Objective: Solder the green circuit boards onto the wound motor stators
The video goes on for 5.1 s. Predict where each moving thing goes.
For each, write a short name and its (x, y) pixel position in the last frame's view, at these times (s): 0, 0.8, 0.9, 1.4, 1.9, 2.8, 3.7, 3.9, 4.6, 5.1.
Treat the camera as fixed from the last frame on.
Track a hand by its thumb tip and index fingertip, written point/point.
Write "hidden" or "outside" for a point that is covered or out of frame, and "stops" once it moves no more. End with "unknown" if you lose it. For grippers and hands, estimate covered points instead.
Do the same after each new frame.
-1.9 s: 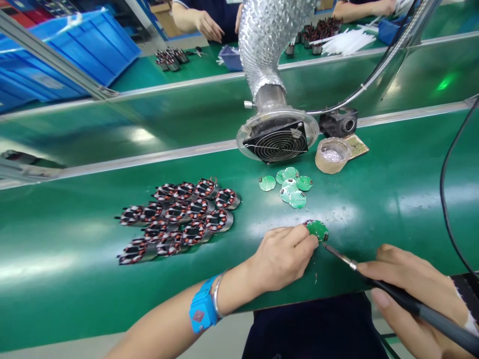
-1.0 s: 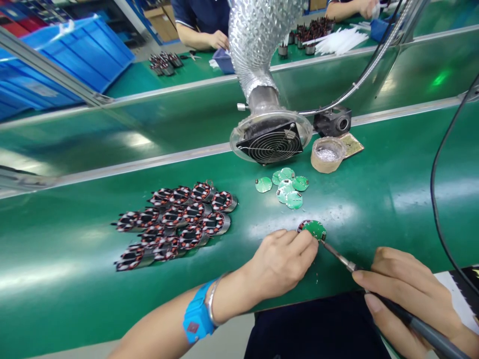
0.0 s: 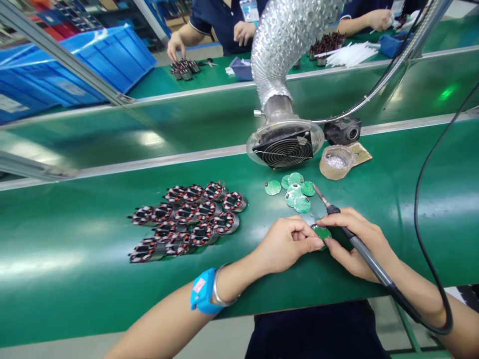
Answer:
soldering iron: (356, 242) (349, 252) (365, 250) (385, 278) (383, 290) (353, 247) (341, 251) (342, 247) (351, 236) (341, 247)
round green circuit board: (322, 235) (318, 238) (320, 237) (320, 237) (319, 237) (314, 238) (311, 240) (314, 240) stops
left hand: (324, 243)/(318, 246) (307, 238)/(308, 240) (307, 239)/(310, 241) (307, 237)/(309, 242) (306, 237)/(308, 242) (313, 255)/(313, 232) (310, 250)/(309, 236) (309, 249)/(310, 236) (320, 259)/(323, 241) (317, 250)/(321, 226)
right hand: (330, 237)/(320, 223) (330, 236)/(309, 222) (343, 237)/(323, 216) (361, 268)/(340, 255) (361, 272)/(338, 268) (330, 248)/(326, 249) (319, 249)/(309, 242) (319, 251)/(311, 239) (320, 259)/(322, 225) (318, 250)/(322, 229)

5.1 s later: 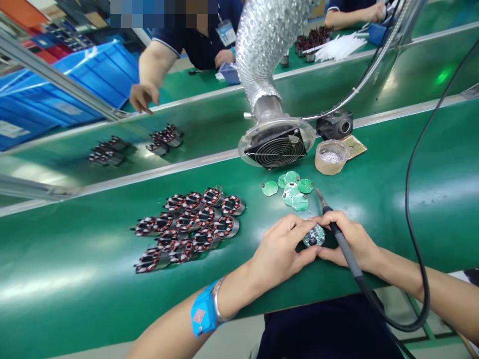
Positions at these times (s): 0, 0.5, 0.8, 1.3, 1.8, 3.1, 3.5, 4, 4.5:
soldering iron: (341, 241) (336, 250) (336, 248) (339, 250) (363, 237) hidden hidden hidden (327, 219)
round green circuit board: (314, 235) (318, 235) (314, 234) (317, 234) hidden hidden hidden hidden (305, 253)
wound motor stator: (305, 241) (302, 242) (300, 242) (309, 241) (299, 226) hidden hidden hidden (299, 251)
wound motor stator: (227, 227) (227, 227) (227, 227) (227, 227) (227, 227) (227, 227) (227, 227) (227, 227) (258, 227)
left hand: (317, 246)/(320, 223) (321, 247)/(320, 230) (321, 258)/(313, 217) (309, 250)/(312, 234) (285, 215)/(306, 215) unknown
right hand: (318, 246)/(321, 226) (322, 246)/(316, 221) (316, 247)/(316, 219) (317, 245)/(317, 220) (334, 238)/(337, 217) unknown

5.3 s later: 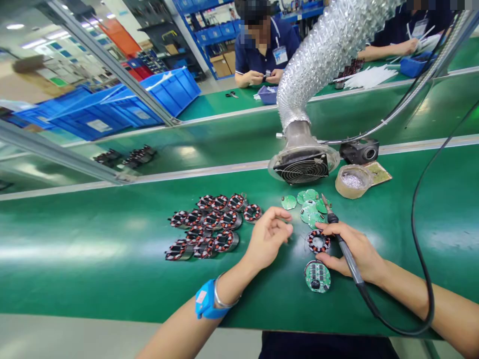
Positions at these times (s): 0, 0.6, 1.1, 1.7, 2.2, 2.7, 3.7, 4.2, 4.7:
soldering iron: (345, 249) (347, 250) (346, 232) (353, 258) (349, 254) (354, 252) (371, 261) (381, 296) (379, 293)
round green circuit board: (315, 219) (315, 219) (314, 223) (319, 244) (322, 242) stops
left hand: (294, 227)/(289, 219) (282, 212)/(284, 205) (316, 225)/(317, 214) (320, 232)/(319, 205) (319, 258)/(316, 223) (315, 241)/(312, 239) (316, 249)/(315, 250) stops
right hand: (321, 256)/(324, 236) (324, 255)/(325, 236) (330, 228)/(327, 218) (331, 254)/(322, 240) (326, 252)/(322, 231) (329, 250)/(323, 233) (347, 242)/(332, 223) (361, 284)/(344, 276) (363, 281)/(344, 272)

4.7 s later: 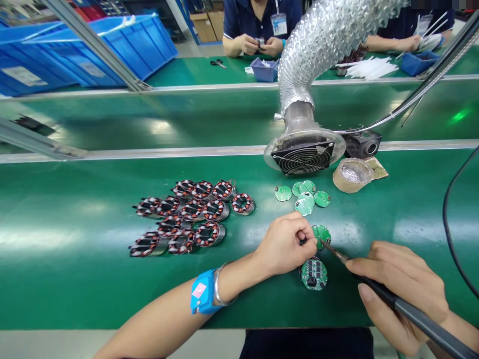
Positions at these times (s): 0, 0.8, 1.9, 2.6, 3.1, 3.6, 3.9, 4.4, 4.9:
soldering iron: (389, 297) (355, 257) (407, 283) (407, 305) (400, 323) (394, 269) (354, 253) (359, 255) (343, 246)
left hand: (310, 243)/(311, 247) (320, 247)/(315, 244) (314, 247)/(317, 251) (314, 246)/(316, 252) (315, 247)/(317, 252) (313, 246)/(317, 252) (317, 256)/(324, 253) (327, 243)/(311, 247) (314, 235)/(308, 239)
right hand: (369, 283)/(351, 273) (332, 245)/(323, 236) (370, 263)/(359, 241) (375, 289)/(356, 281) (372, 295)/(351, 291) (367, 253)/(365, 236) (334, 242)/(326, 238) (334, 244)/(325, 239) (325, 232)/(311, 223)

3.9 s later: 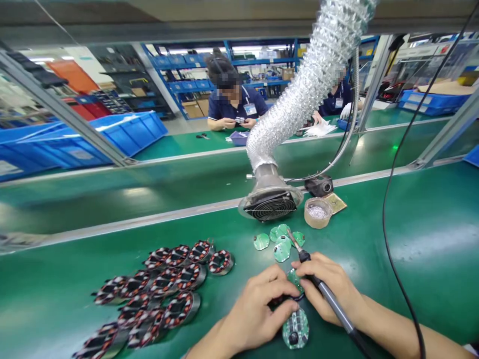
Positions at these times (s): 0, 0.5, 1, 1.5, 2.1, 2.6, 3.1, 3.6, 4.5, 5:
soldering iron: (323, 288) (321, 288) (311, 282) (343, 283) (346, 304) (345, 305) (346, 266) (321, 280) (322, 284) (325, 283)
wound motor stator: (295, 294) (292, 292) (290, 290) (295, 289) (295, 288) (295, 289) (295, 289) (291, 287) stops
round green circuit board: (296, 280) (294, 281) (293, 282) (298, 279) (298, 277) (298, 279) (298, 277) (285, 267) (298, 282) (299, 283)
left hand: (294, 302)/(300, 297) (300, 284)/(288, 293) (289, 279)/(285, 285) (286, 280)/(286, 284) (287, 281)/(287, 284) (287, 279)/(287, 283) (288, 283)/(289, 282) (294, 291)/(290, 279) (289, 294)/(288, 280) (291, 295)/(289, 286)
right hand: (306, 281)/(296, 279) (302, 282)/(290, 279) (297, 272)/(281, 266) (321, 280)/(303, 265) (325, 301)/(308, 297) (329, 305)/(310, 302) (320, 256)/(314, 250) (296, 271)/(289, 273) (302, 295)/(296, 281) (302, 297)/(295, 278)

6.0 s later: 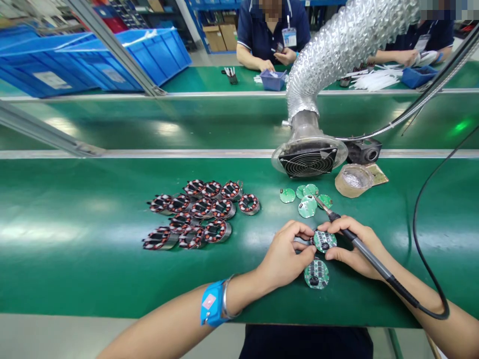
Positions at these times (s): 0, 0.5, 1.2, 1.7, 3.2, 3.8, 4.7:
soldering iron: (361, 245) (359, 244) (353, 246) (348, 250) (336, 261) (346, 254) (347, 253)
wound motor stator: (317, 241) (316, 245) (318, 246) (315, 248) (314, 252) (313, 245) (316, 242)
left hand: (314, 249)/(315, 238) (322, 257)/(327, 238) (327, 252)/(328, 232) (320, 253)/(324, 237) (322, 258)/(325, 239) (308, 238)/(308, 240) (313, 256)/(322, 231)
right hand: (325, 255)/(329, 234) (324, 258)/(329, 227) (323, 254)/(326, 230) (323, 260)/(325, 232) (320, 262)/(317, 231) (320, 257)/(322, 231) (322, 251)/(326, 231)

